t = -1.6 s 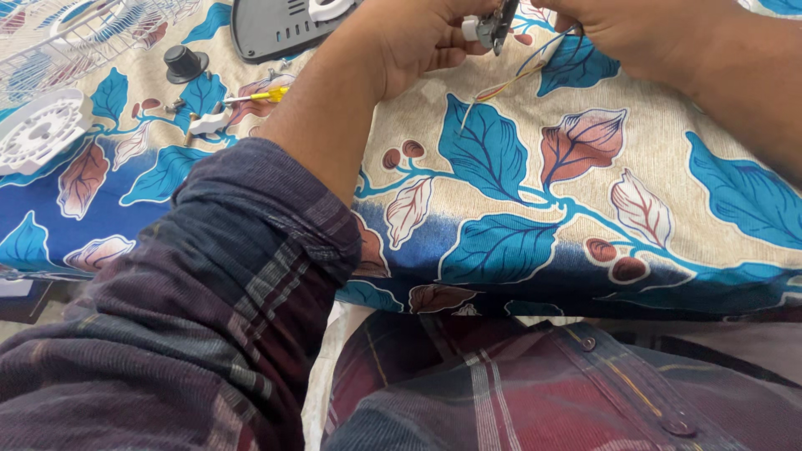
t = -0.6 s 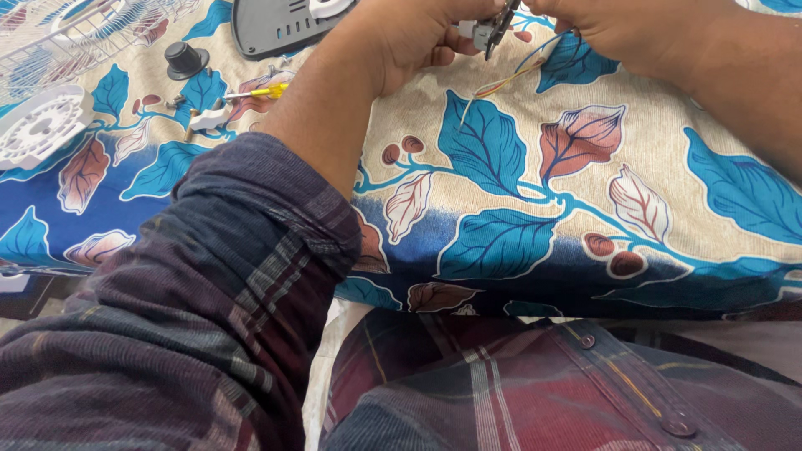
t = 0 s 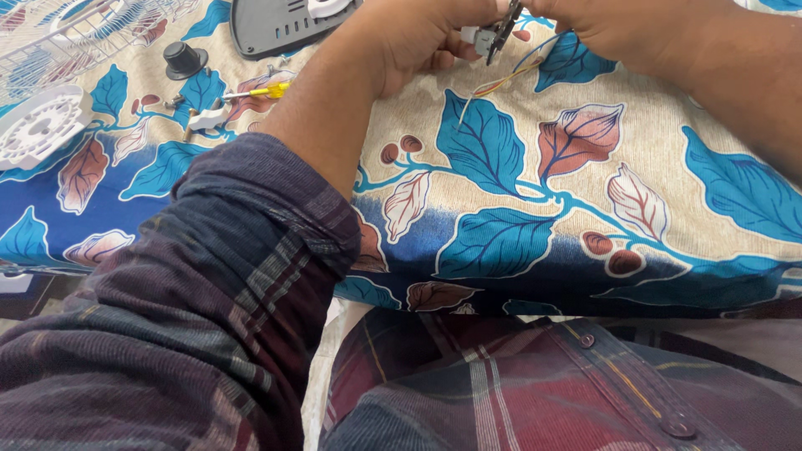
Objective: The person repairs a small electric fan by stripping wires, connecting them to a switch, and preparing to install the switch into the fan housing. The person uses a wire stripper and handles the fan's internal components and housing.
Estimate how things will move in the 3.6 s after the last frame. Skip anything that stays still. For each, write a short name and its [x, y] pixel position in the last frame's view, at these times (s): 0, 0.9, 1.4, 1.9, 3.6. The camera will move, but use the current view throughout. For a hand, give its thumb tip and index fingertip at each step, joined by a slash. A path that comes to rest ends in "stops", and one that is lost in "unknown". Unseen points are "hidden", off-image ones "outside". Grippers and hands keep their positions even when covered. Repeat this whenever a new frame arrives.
grey push-button fan switch: [494, 35] [489, 49] [483, 46] [493, 46] [453, 46]
left hand: [502, 15]/[496, 31] [503, 28]/[484, 43] [500, 24]/[478, 42] [512, 27]/[486, 41] [466, 29]/[458, 18]
right hand: [537, 7]/[552, 21] [528, 29]/[537, 42] [545, 12]/[524, 24] [528, 18]/[528, 27] [553, 68]/[552, 38]

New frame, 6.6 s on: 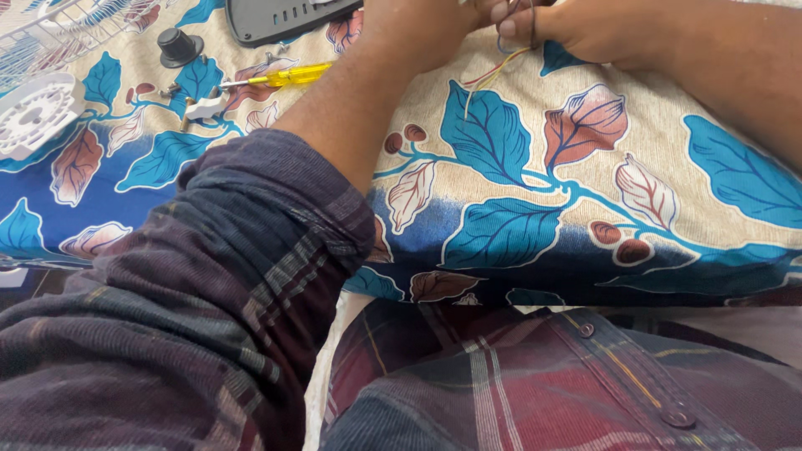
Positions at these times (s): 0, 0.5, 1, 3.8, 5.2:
grey push-button fan switch: hidden hidden [465, 5] [447, 36] [467, 3]
white cable with coloured wires: [524, 45] [536, 27] [538, 33] [536, 48] [540, 40]
right hand: [497, 39]/[501, 37] [534, 6]/[529, 26] [550, 10]/[567, 30] [513, 13]/[514, 16] [555, 17]/outside

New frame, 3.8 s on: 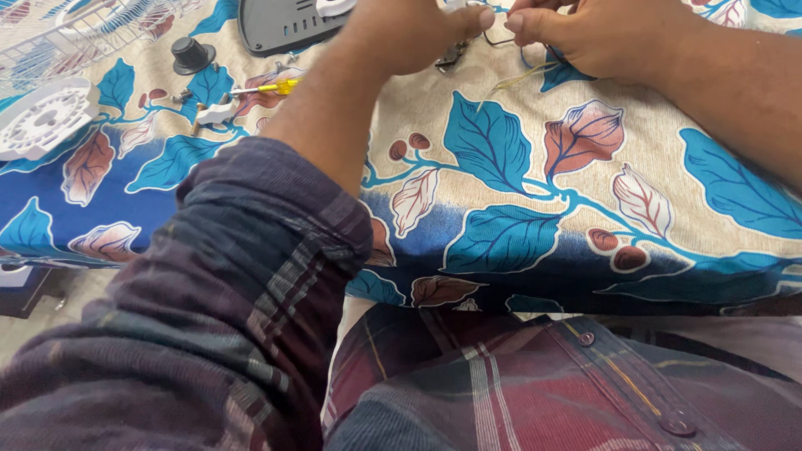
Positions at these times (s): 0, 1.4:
grey push-button fan switch: [452, 48] [472, 17]
left hand: [488, 22]/outside [451, 2]/[456, 25]
right hand: [517, 27]/[518, 30] [558, 31]/[527, 13]

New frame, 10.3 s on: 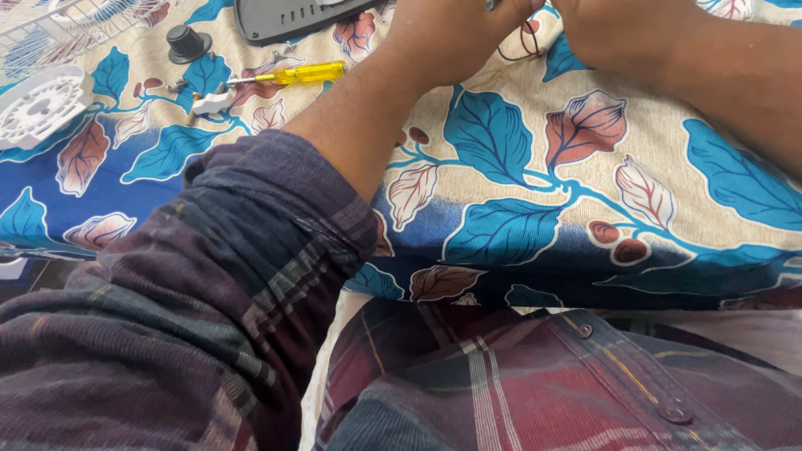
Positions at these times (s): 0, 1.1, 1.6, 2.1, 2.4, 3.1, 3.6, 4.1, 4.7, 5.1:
grey push-button fan switch: hidden hidden hidden hidden [464, 17] [486, 16] [495, 15] [499, 15] stops

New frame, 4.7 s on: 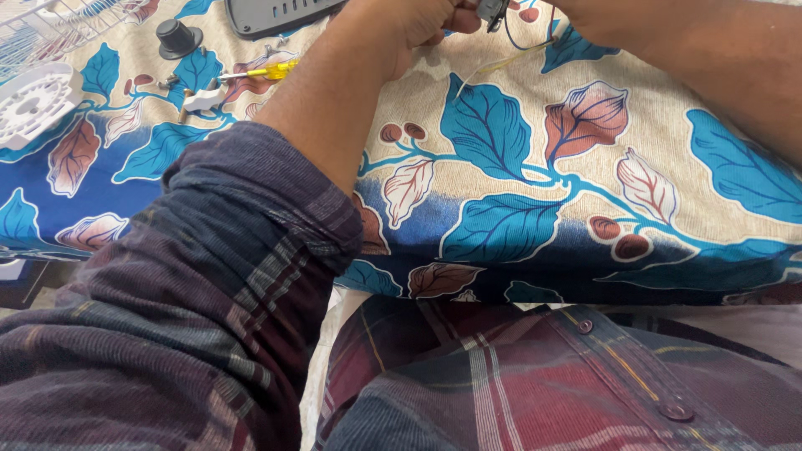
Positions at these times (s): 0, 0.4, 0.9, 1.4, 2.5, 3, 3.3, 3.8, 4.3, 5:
grey push-button fan switch: [491, 11] [493, 12] [492, 10] [493, 10] [494, 16] hidden hidden hidden outside [474, 4]
white cable with coloured wires: [549, 39] [548, 39] [548, 40] [548, 42] [545, 47] [556, 28] [553, 38] [548, 55] [558, 60] [559, 70]
left hand: outside/[479, 9] outside/[480, 12] outside/[473, 17] outside/[473, 16] [485, 9]/[488, 2] unknown
right hand: [540, 11]/[557, 10] [540, 13]/[557, 9] [541, 15]/[558, 10] [540, 17]/[557, 11] [551, 17]/[566, 12] [500, 50]/[499, 34] [506, 63]/[499, 59] [542, 13]/[540, 20] [540, 7]/[534, 7] [550, 13]/[537, 25]

